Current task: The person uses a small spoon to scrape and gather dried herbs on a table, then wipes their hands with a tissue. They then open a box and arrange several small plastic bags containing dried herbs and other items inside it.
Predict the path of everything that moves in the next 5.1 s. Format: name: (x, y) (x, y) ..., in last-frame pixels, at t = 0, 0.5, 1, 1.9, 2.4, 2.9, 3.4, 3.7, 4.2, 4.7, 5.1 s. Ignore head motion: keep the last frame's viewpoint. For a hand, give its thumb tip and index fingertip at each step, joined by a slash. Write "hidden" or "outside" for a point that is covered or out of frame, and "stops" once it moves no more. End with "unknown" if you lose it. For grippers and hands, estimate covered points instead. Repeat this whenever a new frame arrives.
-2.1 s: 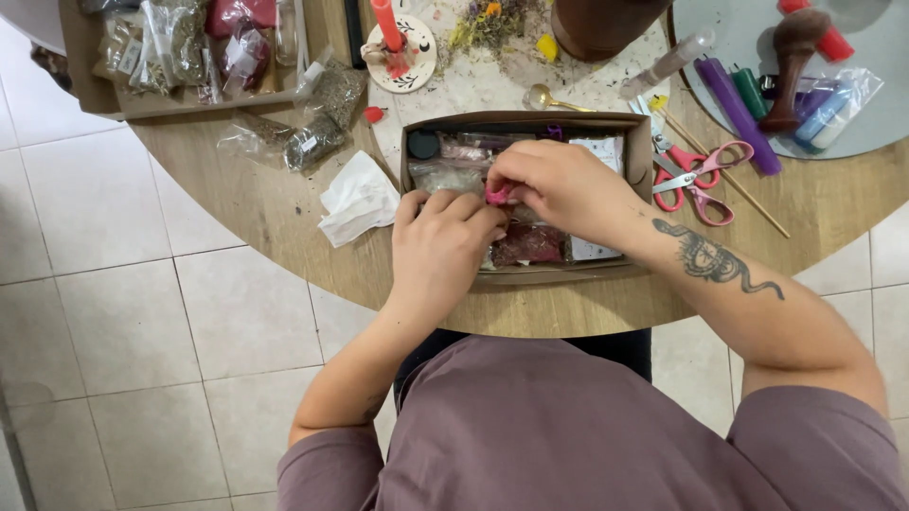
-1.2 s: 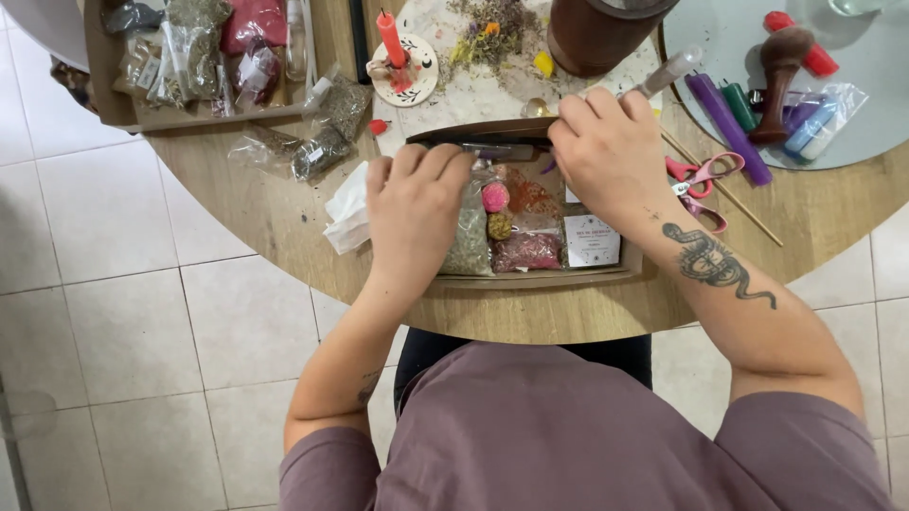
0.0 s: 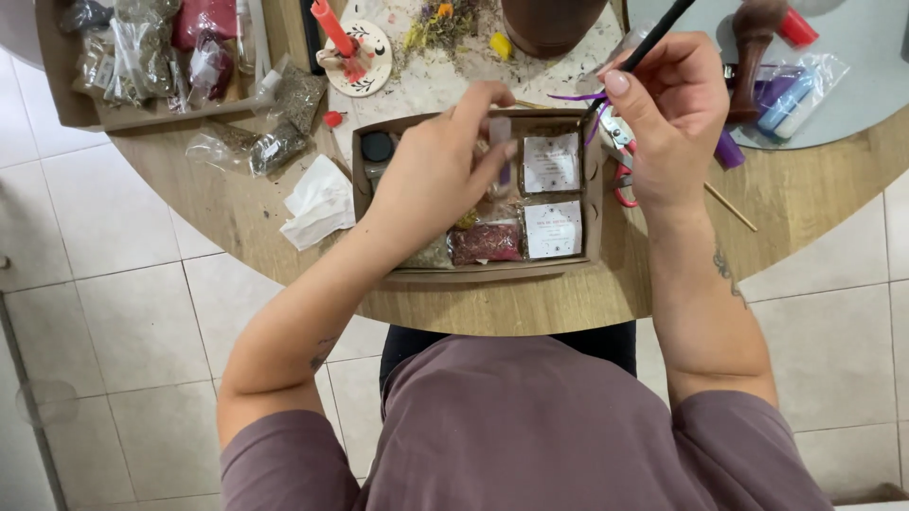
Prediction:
black stick with purple ribbon: (646, 45) (605, 41) (451, 134) (466, 130) stops
small purple spray bottle: (500, 153) (510, 188) stops
left hand: (506, 149)/(505, 107) (444, 161)/(466, 139) (378, 160)/(383, 161) (402, 142)/(407, 101) (438, 147)/(442, 140) (497, 189)/(501, 165) (547, 231)/(564, 172) (544, 224)/(563, 173) (539, 197)/(540, 142) (352, 144)/(350, 121) (416, 245)/(404, 225)
right hand: (609, 72)/(638, 61) (570, 97)/(600, 76) (535, 142)/(530, 145) (551, 112)/(539, 98) (556, 146)/(544, 138) (587, 95)/(581, 89) (572, 121)/(566, 120) (572, 113)/(568, 113) (582, 94)/(581, 89) (555, 128)/(567, 116) (531, 186)/(510, 190)

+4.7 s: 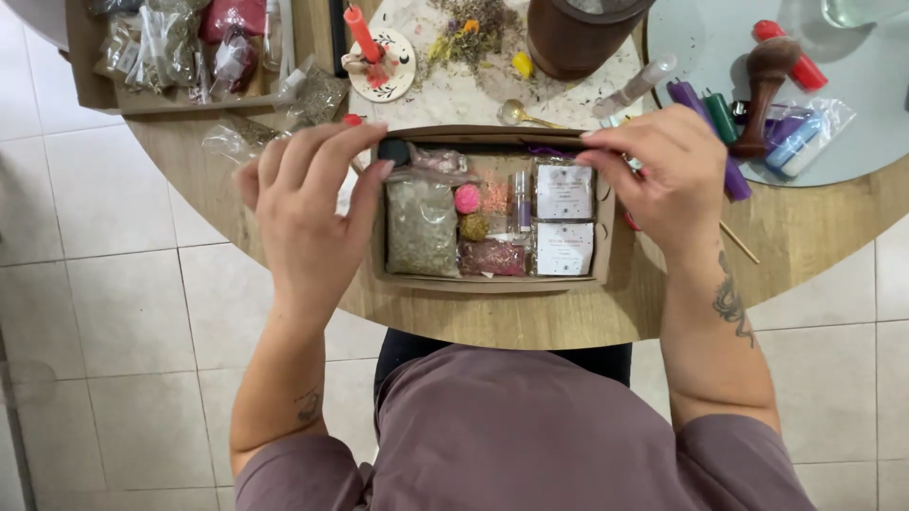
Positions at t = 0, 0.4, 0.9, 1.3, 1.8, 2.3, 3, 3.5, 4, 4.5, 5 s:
vial with pink wax top: (467, 199) (467, 199) (467, 199) (467, 199) (467, 199) (467, 199) (467, 199) (467, 199) (472, 201) (477, 203) (425, 184)
small purple spray bottle: (521, 202) (521, 209) (577, 204) (567, 225) (371, 218) stops
bag of purple dried petals: (233, 64) (233, 64) (233, 64) (233, 64) (233, 64) (233, 64) (233, 64) (227, 30) (523, 206) (574, 148) (542, 156)
left hand: (378, 151)/(379, 129) (429, 254)/(420, 233) (489, 288)/(490, 256) (324, 211)/(322, 209) (350, 249)/(325, 216) (346, 266)/(338, 178) (341, 270)/(316, 185) (209, 44)/(213, 45) (507, 226)/(500, 186) (467, 222)/(475, 224) (470, 231)/(486, 218)
right hand: (575, 150)/(587, 140) (542, 204)/(522, 206) (587, 208)/(575, 182) (569, 229)/(554, 202) (362, 219)/(362, 183) (432, 262)/(428, 242) (434, 278)/(399, 258) (577, 239)/(575, 229) (516, 235)/(508, 158) (583, 161)/(599, 138) (554, 173)/(552, 145)

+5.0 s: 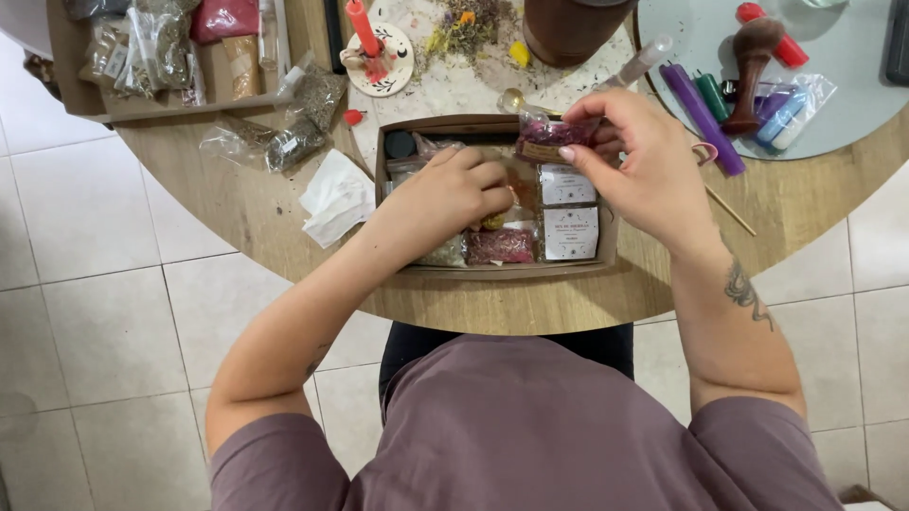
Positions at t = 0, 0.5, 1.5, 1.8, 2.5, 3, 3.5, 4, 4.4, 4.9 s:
vial with pink wax top: (439, 170) (371, 140) (461, 217) (423, 212) (366, 247) hidden hidden hidden hidden (438, 190)
vial with gold wax top: (493, 220) (401, 140) (486, 208) (451, 204) (390, 234) hidden hidden hidden hidden (407, 204)
bag of purple dried petals: (551, 138) (494, 149) (500, 158) (501, 172) (564, 148) (523, 128) (576, 161) (548, 170) (533, 166) (449, 221)
left hand: (482, 217)/(497, 203) (402, 152)/(385, 113) (474, 221)/(476, 186) (450, 220)/(437, 181) (417, 237)/(422, 220) (384, 280)/(421, 274) (356, 220)/(382, 227) (448, 225)/(461, 234) (450, 235)/(467, 238) (390, 194)/(381, 191)
right hand: (568, 151)/(566, 124) (506, 161)/(498, 142) (517, 168)/(512, 136) (518, 188)/(515, 149) (574, 162)/(561, 127) (503, 161)/(503, 135) (544, 181)/(541, 154) (535, 189)/(536, 147) (520, 178)/(521, 150) (461, 210)/(443, 197)

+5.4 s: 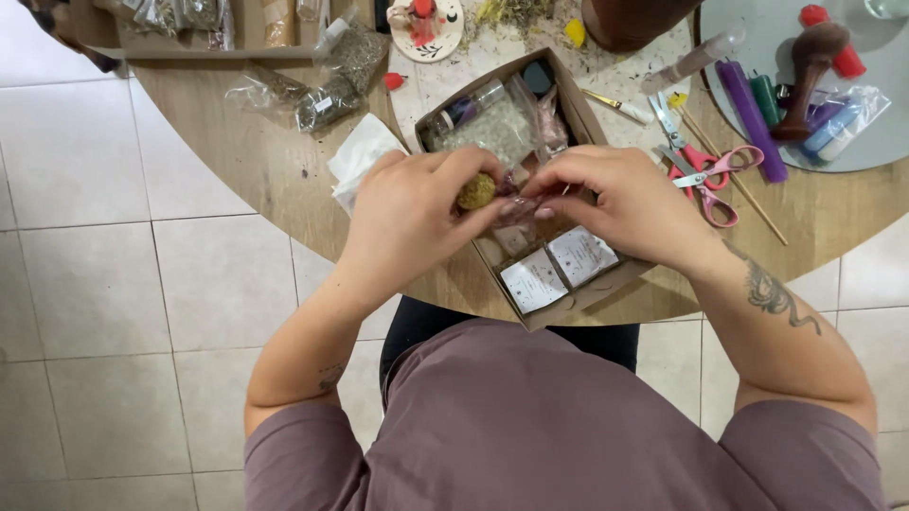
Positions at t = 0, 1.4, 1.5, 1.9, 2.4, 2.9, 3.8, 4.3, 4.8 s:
vial with gold wax top: (476, 190) (518, 41) stops
bag of purple dried petals: (514, 207) (488, 195) stops
small flat bag of green herbs: hidden hidden hidden (205, 42) (520, 226) (508, 230) (503, 255) (508, 251) (513, 247)
left hand: (511, 202)/(492, 177) outside outside outside (451, 180)/(446, 146) (483, 203)/(472, 216) (496, 197)/(499, 183) (489, 223)/(492, 203) (206, 41)/(208, 42)
right hand: (541, 210)/(526, 195) (605, 212)/(609, 201) (609, 212)/(615, 202) (620, 195)/(631, 181) (537, 234)/(529, 212) (516, 284)/(512, 256) (533, 272)/(506, 267) (509, 338)/(492, 267) (591, 234)/(566, 190)

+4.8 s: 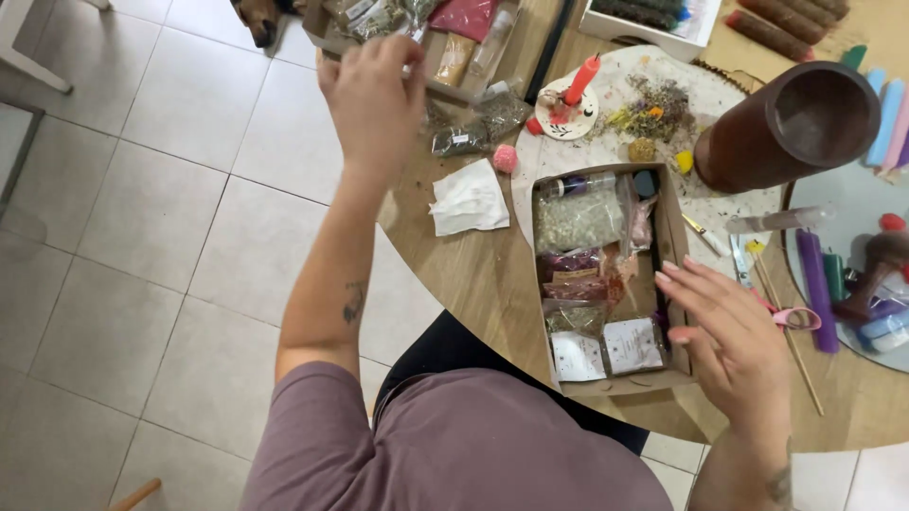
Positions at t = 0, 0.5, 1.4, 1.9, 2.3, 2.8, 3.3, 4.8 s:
slim bag of reddish-brown herbs: hidden hidden (669, 266) (652, 264) (638, 262) stops
bag of tan powder: (454, 60) (454, 60) (454, 60) (454, 60) (504, 115) (574, 192) (656, 282) (636, 280)
left hand: (420, 63)/(420, 64) (410, 33)/(399, 38) (647, 265)/(666, 258) (641, 257)/(646, 258) unknown
right hand: (672, 323)/(662, 279) (738, 284)/(714, 272) (760, 290)/(733, 275) (756, 287)/(730, 276) (742, 286)/(718, 276) (749, 276)/(726, 270) (764, 279)/(739, 271) (724, 275)/(717, 275)

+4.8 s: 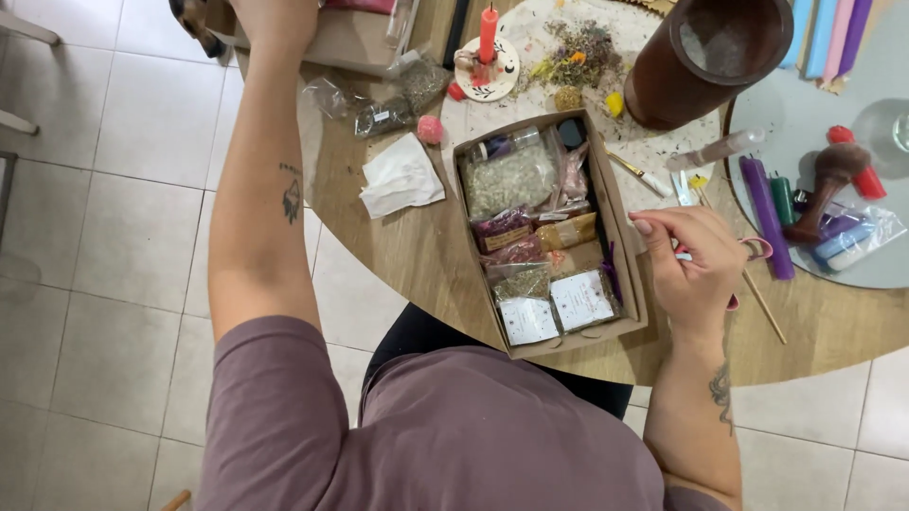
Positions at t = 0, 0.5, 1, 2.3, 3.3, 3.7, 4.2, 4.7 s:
plump bag of green dried herbs: hidden outside (581, 179) (614, 221) (669, 220) (693, 210) stops
bag of olive-brown dried leaves: (340, 18) (340, 18) (340, 18) (340, 18) (313, 44) (497, 105) (590, 250) (593, 256)
right hand: (640, 216)/(636, 218) (638, 219)/(636, 219) (656, 211)/(650, 213) (657, 209)/(653, 211) (646, 215)/(682, 200) (656, 211)/(693, 197) (651, 208)/(692, 196) (649, 209)/(689, 194)

